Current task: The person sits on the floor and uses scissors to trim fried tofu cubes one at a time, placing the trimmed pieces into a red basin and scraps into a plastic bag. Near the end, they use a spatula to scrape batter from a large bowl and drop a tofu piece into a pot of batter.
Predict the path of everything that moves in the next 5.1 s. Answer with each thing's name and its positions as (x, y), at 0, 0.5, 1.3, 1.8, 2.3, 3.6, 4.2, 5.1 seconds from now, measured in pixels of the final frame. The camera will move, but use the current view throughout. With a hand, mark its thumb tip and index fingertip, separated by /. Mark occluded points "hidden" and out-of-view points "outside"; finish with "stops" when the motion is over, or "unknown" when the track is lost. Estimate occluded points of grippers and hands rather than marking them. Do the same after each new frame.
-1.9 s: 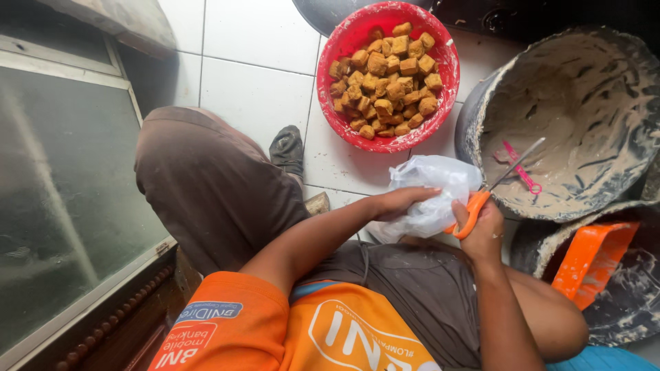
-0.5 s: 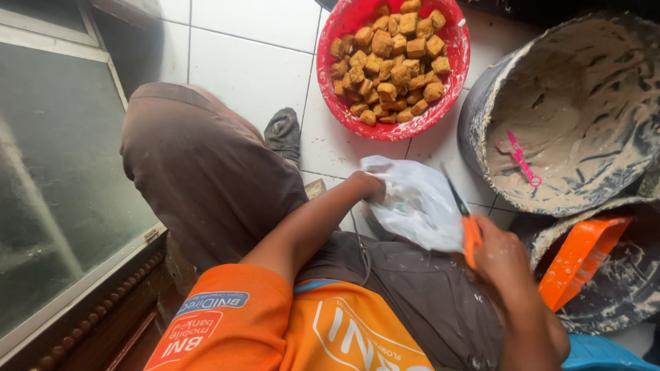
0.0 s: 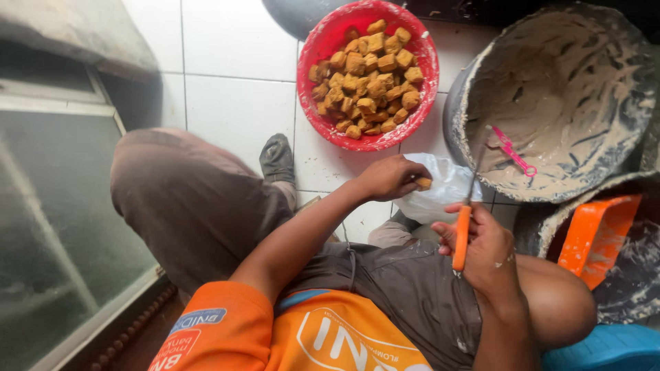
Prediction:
orange-handled scissors: (466, 208) (459, 201) (478, 206) (507, 200) (473, 212) (511, 203) (451, 237) (467, 209)
fried tofu cube: (423, 182) (439, 128) (404, 112) hidden hidden hidden hidden hidden
fried tofu cube: hidden (414, 144) (401, 142) (468, 196) (457, 146) hidden hidden hidden
fried tofu cube: hidden (423, 154) (400, 155) (436, 190) (423, 169) (467, 195) (453, 146) (461, 166)
left hand: (418, 188)/(426, 180) (434, 132)/(445, 129) (414, 130)/(425, 129) (459, 198)/(487, 168) (445, 146)/(453, 147) (477, 204)/(483, 181) (448, 147)/(459, 141) (453, 168)/(465, 155)
right hand: (441, 229)/(449, 214) (462, 241)/(425, 211) (456, 226)/(450, 214) (474, 209)/(479, 201) (464, 241)/(442, 211) (473, 211)/(477, 205) (472, 285)/(412, 245) (438, 228)/(439, 213)

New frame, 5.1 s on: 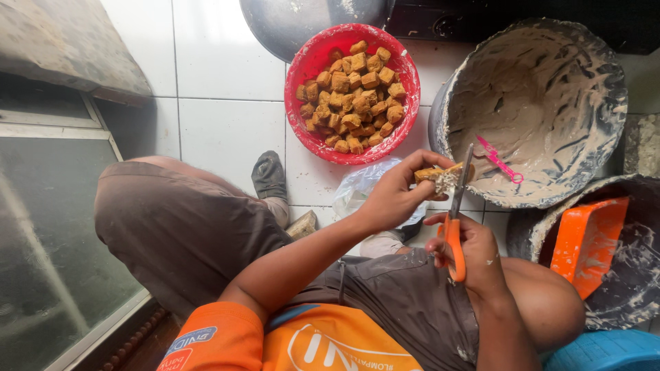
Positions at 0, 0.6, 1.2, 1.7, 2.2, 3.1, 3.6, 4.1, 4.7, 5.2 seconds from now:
orange-handled scissors: (454, 218) (426, 199) outside hidden hidden hidden hidden hidden hidden hidden
white plastic bag: (371, 193) (371, 193) (376, 203) (379, 200) (354, 238) (354, 226) stops
pink spatula: (496, 159) (496, 159) (496, 159) (496, 159) (496, 159) (487, 148) (474, 146) (459, 144) (530, 118) (485, 149)
fried tofu cube: (443, 176) (338, 113) hidden hidden hidden hidden hidden hidden hidden hidden
fried tofu cube: hidden hidden hidden hidden hidden hidden (336, 128) (357, 136) (453, 145) (426, 110)
left hand: (436, 179)/(447, 165) (365, 131)/(349, 119) (372, 229)/(374, 228) (379, 236)/(381, 226) (353, 262)/(346, 251) (334, 143)/(334, 115) (341, 135)/(336, 115) (361, 132)/(358, 123) (458, 147)/(453, 145) (429, 106)/(431, 108)
right hand: (427, 238)/(427, 223) (410, 223)/(430, 206) (647, 318)/outside (445, 305)/(447, 304) (515, 235)/(520, 231) (493, 163)/(495, 163) (453, 160)/(446, 152) (462, 161)/(452, 154) (481, 155)/(493, 140) (504, 159)/(469, 172)

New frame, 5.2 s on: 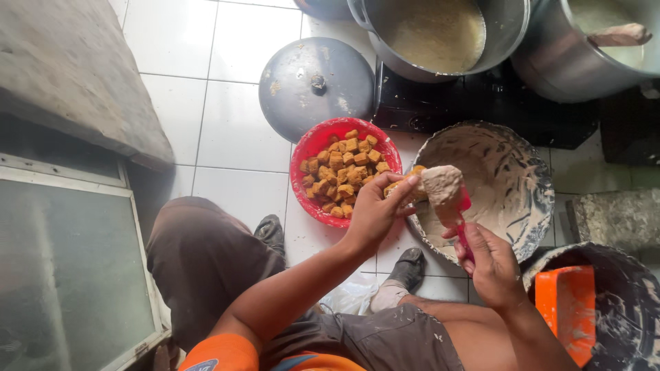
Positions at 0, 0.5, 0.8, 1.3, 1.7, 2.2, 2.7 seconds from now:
pink spatula: (458, 214) (478, 209) (470, 210) (442, 224) (500, 201) (542, 197) (596, 200)
fried tofu cube: (409, 184) (437, 195) (427, 198) (408, 185) (388, 178) (435, 30) hidden
left hand: (412, 182)/(414, 184) (422, 210)/(433, 187) (426, 215)/(422, 190) (408, 197)/(403, 178) (388, 189)/(389, 183) (416, 109)/(406, 89) (331, 201)/(328, 181)
right hand: (475, 225)/(449, 237) (480, 227)/(483, 220) (475, 232)/(489, 222) (456, 241)/(465, 229) (506, 225)/(475, 226) (550, 225)/(511, 227) (588, 220)/(562, 213)

